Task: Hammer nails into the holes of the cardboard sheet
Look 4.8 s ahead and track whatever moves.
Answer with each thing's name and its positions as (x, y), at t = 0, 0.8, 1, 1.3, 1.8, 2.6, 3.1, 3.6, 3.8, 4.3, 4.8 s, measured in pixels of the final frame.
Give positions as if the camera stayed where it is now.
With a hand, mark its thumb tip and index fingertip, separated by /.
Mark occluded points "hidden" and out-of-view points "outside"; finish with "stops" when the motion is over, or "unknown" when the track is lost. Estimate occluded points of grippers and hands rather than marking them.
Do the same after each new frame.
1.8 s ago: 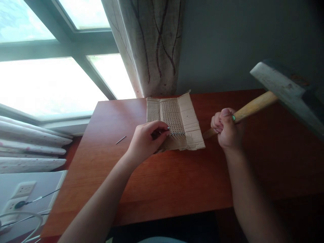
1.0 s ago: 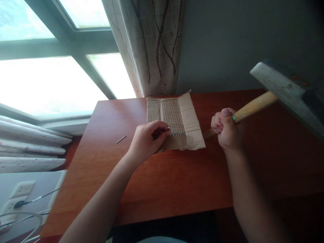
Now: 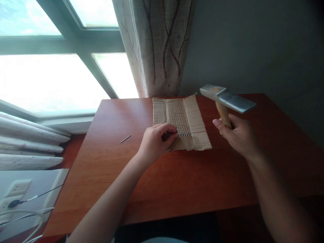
wooden-handled hammer: (223, 110) (206, 126) (204, 128) (204, 129) (205, 128) (203, 132) (210, 124) (255, 104) (262, 90) (259, 96) (265, 100)
left hand: (174, 134)/(174, 135) (174, 134)/(174, 135) (174, 134)/(174, 135) (174, 135)/(174, 136) (174, 137)/(174, 135) (174, 138)/(175, 124) (174, 138)/(175, 126) (165, 127)/(169, 123) (153, 121)/(156, 117) (131, 118)/(131, 116) (127, 137)/(121, 139)
right hand: (214, 122)/(224, 130) (216, 140)/(227, 147) (213, 139)/(225, 146) (213, 141)/(222, 147) (213, 140)/(224, 147) (211, 143)/(219, 150) (216, 137)/(228, 146) (226, 110)/(235, 126) (229, 97)/(231, 116) (230, 101)/(226, 117) (233, 101)/(232, 120)

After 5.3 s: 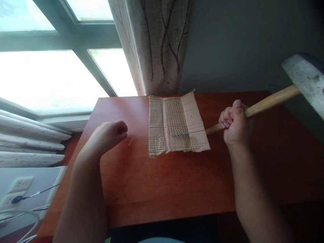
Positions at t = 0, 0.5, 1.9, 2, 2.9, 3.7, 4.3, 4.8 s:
wooden-handled hammer: (276, 99) (273, 99) (270, 100) (270, 99) (269, 100) (269, 99) (269, 100) (266, 101)
metal nail: (131, 142) hidden (170, 128) (170, 128) (170, 130) stops
left hand: (126, 135)/(126, 136) (157, 167)/(158, 159) (169, 131)/(168, 131) (168, 133)/(169, 132) (168, 133)/(168, 133) (167, 133)/(168, 134) stops
right hand: (238, 99)/(235, 120) (231, 101)/(232, 121) (229, 103)/(230, 122) (229, 103)/(230, 122) (230, 103)/(230, 123) stops

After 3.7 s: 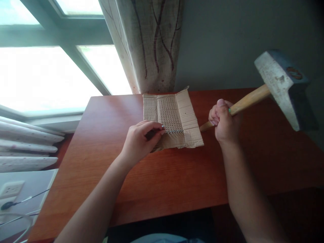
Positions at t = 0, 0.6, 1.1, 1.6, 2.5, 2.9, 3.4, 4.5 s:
wooden-handled hammer: (257, 95) (257, 96) (254, 97) (219, 106) (196, 121) (195, 123) (195, 124) (197, 120)
right hand: (219, 99)/(221, 119) (220, 100)/(221, 119) (220, 101)/(220, 118) (201, 112)/(201, 120) (205, 134)/(209, 135) (206, 134)/(207, 135) (206, 134)/(207, 135) (206, 132)/(207, 132)

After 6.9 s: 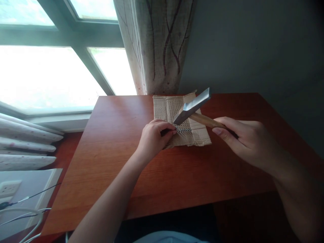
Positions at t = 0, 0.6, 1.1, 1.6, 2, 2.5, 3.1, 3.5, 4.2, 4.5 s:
wooden-handled hammer: (205, 120) (201, 124) (200, 123) (201, 121) (199, 124) (198, 127) (199, 126) (200, 126) (224, 108) (230, 121)
left hand: (173, 131)/(175, 132) (173, 132)/(175, 132) (173, 135)/(174, 132) (173, 135)/(173, 130) (173, 135)/(173, 129) (173, 135)/(172, 120) (173, 135)/(173, 122) stops
right hand: (214, 131)/(211, 130) (213, 132)/(208, 131) (213, 133)/(209, 131) (213, 132)/(210, 130) (211, 134)/(207, 132) (210, 134)/(206, 133) (211, 134)/(207, 132) (211, 135)/(206, 133) (229, 121)/(225, 123) (223, 125)/(223, 116)

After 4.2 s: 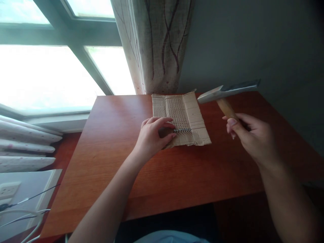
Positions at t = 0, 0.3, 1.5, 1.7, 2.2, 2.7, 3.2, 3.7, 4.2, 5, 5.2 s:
wooden-handled hammer: (226, 108) (229, 121) (210, 120) (210, 120) (208, 121) (214, 130) stops
perforated cardboard sheet: (179, 119) (179, 119) (179, 119) (179, 119) (179, 119) (179, 119) (181, 121) (197, 115) (239, 106) (235, 106) (235, 106)
left hand: (173, 134)/(173, 122) (173, 134)/(173, 123) (173, 134)/(173, 124) (172, 134)/(173, 124) (172, 134)/(173, 124) (158, 121)/(159, 115) (167, 124)/(166, 122) (184, 125)/(182, 119) (225, 112)/(222, 108) (197, 113)/(194, 116) (181, 121)/(180, 127)
right hand: (229, 120)/(225, 123) (223, 124)/(223, 115) (210, 125)/(209, 117) (210, 125)/(209, 117) (209, 126)/(208, 118) (208, 120)/(206, 116) (202, 120)/(192, 120) (218, 118)/(210, 116) unknown

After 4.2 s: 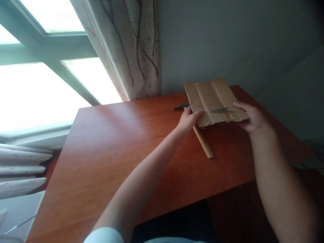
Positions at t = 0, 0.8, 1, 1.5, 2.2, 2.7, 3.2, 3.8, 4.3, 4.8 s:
left hand: (202, 111)/(201, 107) (176, 115)/(176, 118) (160, 125)/(161, 130) (156, 130)/(159, 135) (160, 132)/(160, 136) (161, 135)/(161, 136) (163, 142)/(163, 134) (163, 143)/(161, 135) stops

